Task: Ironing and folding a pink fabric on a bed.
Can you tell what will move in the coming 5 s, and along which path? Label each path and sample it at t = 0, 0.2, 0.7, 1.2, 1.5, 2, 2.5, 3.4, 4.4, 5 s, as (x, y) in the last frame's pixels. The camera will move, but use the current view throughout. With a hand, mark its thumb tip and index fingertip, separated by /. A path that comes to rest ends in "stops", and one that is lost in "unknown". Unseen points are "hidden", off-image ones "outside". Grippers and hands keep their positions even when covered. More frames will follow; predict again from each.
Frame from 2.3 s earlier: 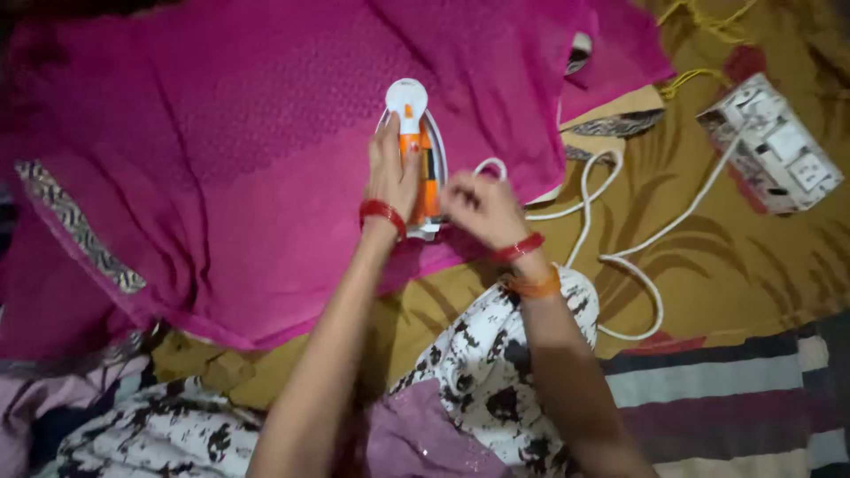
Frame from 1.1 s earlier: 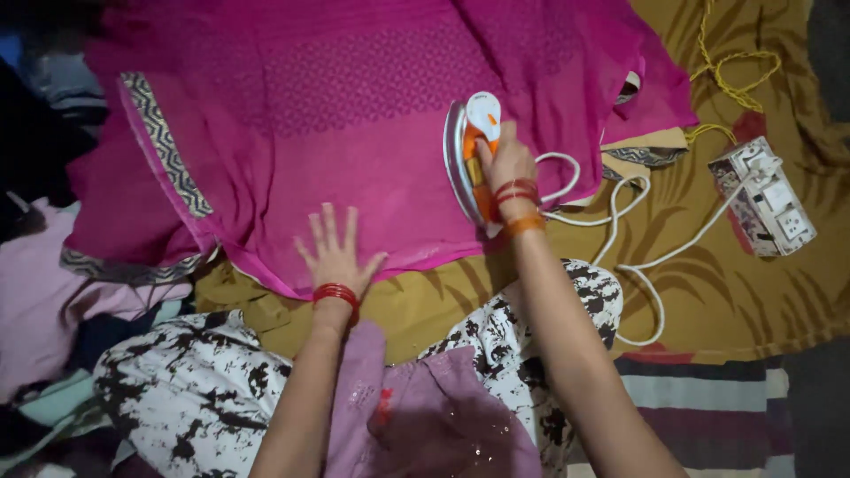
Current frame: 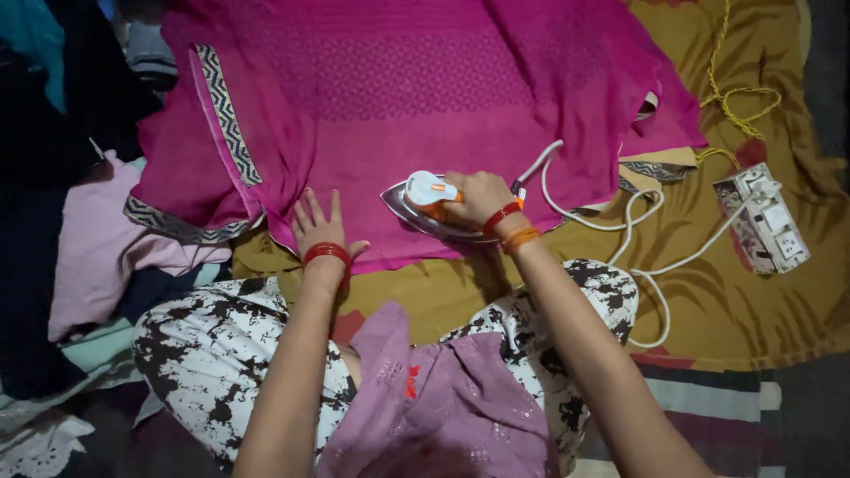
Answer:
orange and white electric iron: (448, 206) (437, 184) (409, 204) (393, 170) (392, 187) (415, 157) (441, 111) (435, 66) (401, 26) (386, 22)
left hand: (368, 245)/(331, 187) (368, 245)/(331, 188) (350, 224)/(325, 184) (351, 223)/(328, 184) (352, 207)/(328, 173) (365, 192)/(338, 161) (394, 159)/(371, 127) stops
right hand: (445, 201)/(447, 184) (439, 170)/(443, 162) (410, 202)/(410, 186) (396, 164)/(399, 147) (396, 187)/(403, 167) (408, 149)/(429, 145) (440, 96)/(461, 104) (427, 52)/(452, 49) (386, 5)/outside outside

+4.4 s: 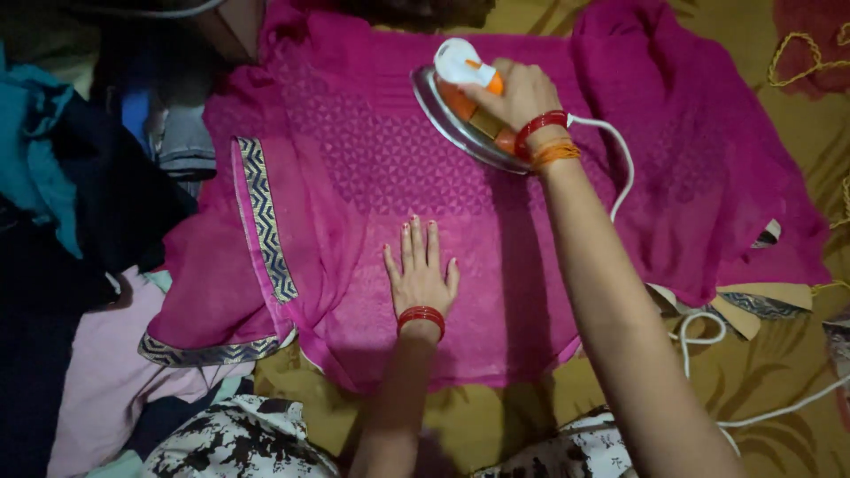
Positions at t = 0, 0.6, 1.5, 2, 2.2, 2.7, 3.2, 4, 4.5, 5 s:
orange and white electric iron: (477, 109) (458, 100) (439, 92) (477, 157) (488, 110) (534, 133) (567, 111) (582, 197) (558, 178) (523, 190)
right hand: (463, 88)/(486, 77) (444, 75)/(478, 69) (424, 54)/(453, 53) (466, 132)/(501, 132) (478, 72)/(515, 74) (532, 100)/(559, 109) (568, 71)/(593, 79) (583, 172)/(607, 176) (560, 152)/(583, 154) (518, 174)/(546, 173)

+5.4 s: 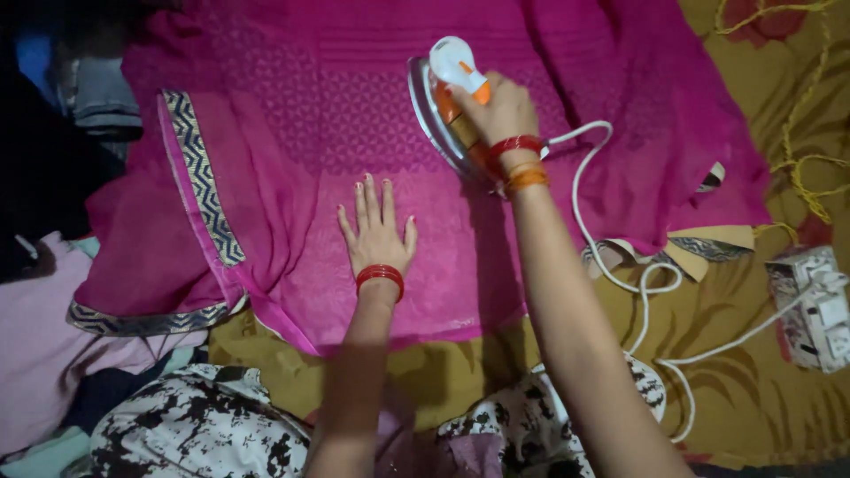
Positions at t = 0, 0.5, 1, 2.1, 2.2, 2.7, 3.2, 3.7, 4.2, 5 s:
orange and white electric iron: (458, 114) (429, 156) (412, 130) (419, 150) (430, 165) (471, 122) (493, 185) (540, 120) (528, 192) (478, 140)
right hand: (451, 87)/(480, 90) (419, 141)/(450, 136) (399, 111)/(430, 107) (411, 141)/(441, 139) (423, 152)/(453, 151) (463, 104)/(490, 109) (491, 169)/(520, 176) (541, 85)/(560, 99) (526, 169)/(549, 172) (472, 125)/(502, 126)

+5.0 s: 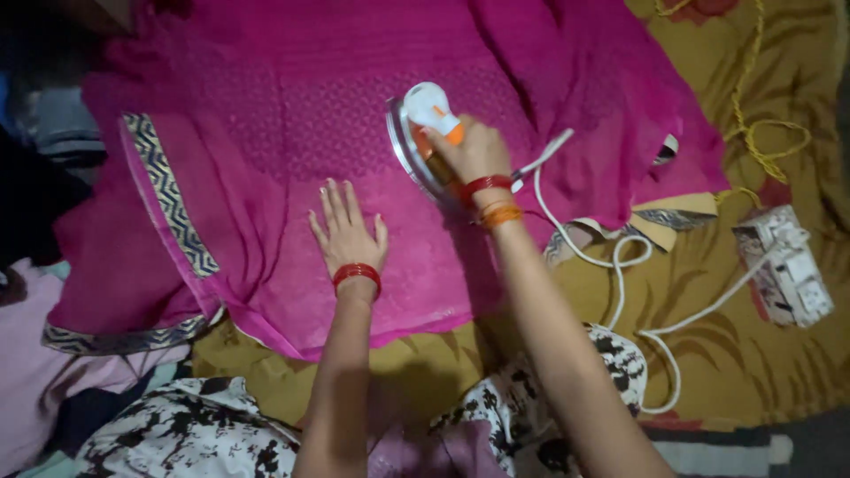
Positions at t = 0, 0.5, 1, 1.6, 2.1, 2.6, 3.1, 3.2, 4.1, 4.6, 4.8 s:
orange and white electric iron: (434, 147) (408, 154) (385, 156) (370, 186) (340, 200) (326, 190) (343, 199) (354, 223) (361, 175) (359, 169) (353, 137)
left hand: (378, 218)/(345, 184) (375, 220)/(342, 187) (363, 224)/(330, 190) (314, 248)/(275, 217) stops
right hand: (426, 133)/(457, 132) (399, 142)/(432, 139) (368, 139)/(403, 134) (352, 174)/(383, 164) (323, 191)/(354, 174) (307, 180)/(339, 160) (328, 191)/(364, 180) (340, 207)/(375, 196) (350, 166)/(384, 157) (342, 155)/(375, 142) (333, 119)/(369, 108)

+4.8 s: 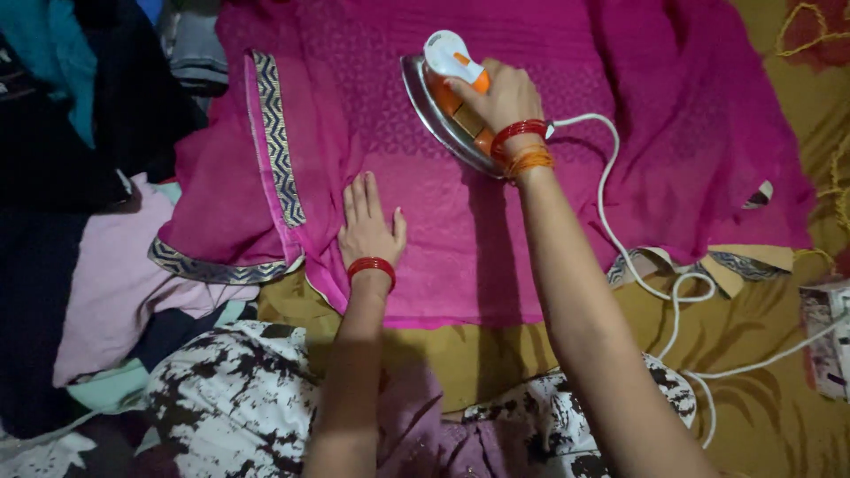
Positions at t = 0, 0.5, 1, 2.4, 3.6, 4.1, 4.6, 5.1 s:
orange and white electric iron: (460, 106) (483, 186) (512, 100) (544, 144) (484, 200) (469, 136) (497, 198) (512, 219)
left hand: (396, 211)/(364, 173) (399, 209)/(368, 174) (398, 212)/(365, 173) (401, 210)/(371, 174) (403, 210)/(373, 175) (397, 210)/(364, 175) (419, 241)/(385, 191) (436, 279)/(424, 226)
right hand: (447, 84)/(479, 81) (477, 168)/(510, 167) (507, 69)/(534, 75) (546, 116)/(569, 124) (478, 190)/(501, 181) (459, 112)/(490, 115) (492, 180)/(521, 178) (509, 198)/(536, 196)

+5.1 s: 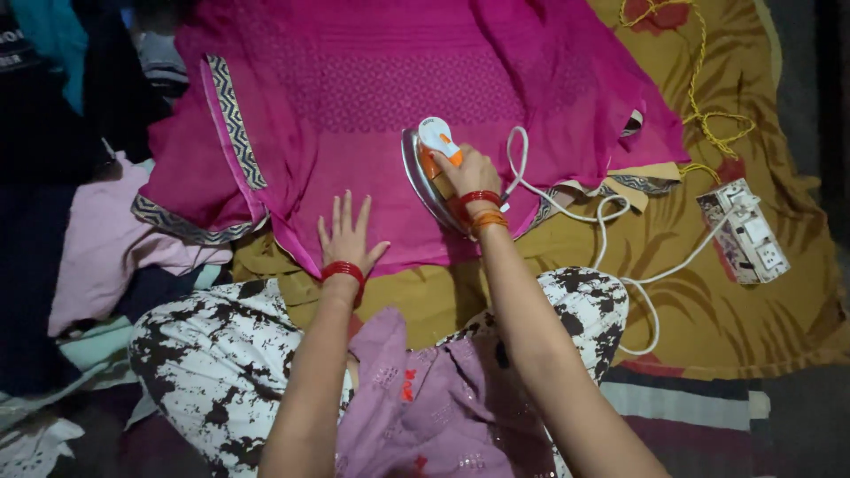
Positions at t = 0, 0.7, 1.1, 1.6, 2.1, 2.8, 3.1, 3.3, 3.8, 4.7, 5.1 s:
orange and white electric iron: (441, 177) (448, 178) (439, 216) (430, 186) (414, 203) (402, 222) (391, 186) (392, 187) (396, 229) (394, 220) (407, 205)
left hand: (388, 245)/(370, 196) (389, 251)/(364, 197) (382, 230)/(353, 194) (379, 234)/(346, 194) (374, 235)/(339, 194) (335, 229)/(329, 192) (324, 223)/(322, 185) (327, 227)/(319, 180) (326, 212)/(328, 181) (339, 193)/(324, 175) (359, 204)/(338, 177)
right hand: (434, 156)/(458, 157) (439, 155)/(463, 157) (434, 208)/(454, 196) (422, 172)/(443, 165) (405, 199)/(420, 180) (392, 222)/(410, 203) (378, 175)/(395, 162) (377, 181)/(399, 171) (384, 231)/(401, 211) (381, 219)/(403, 200) (397, 190)/(423, 184)

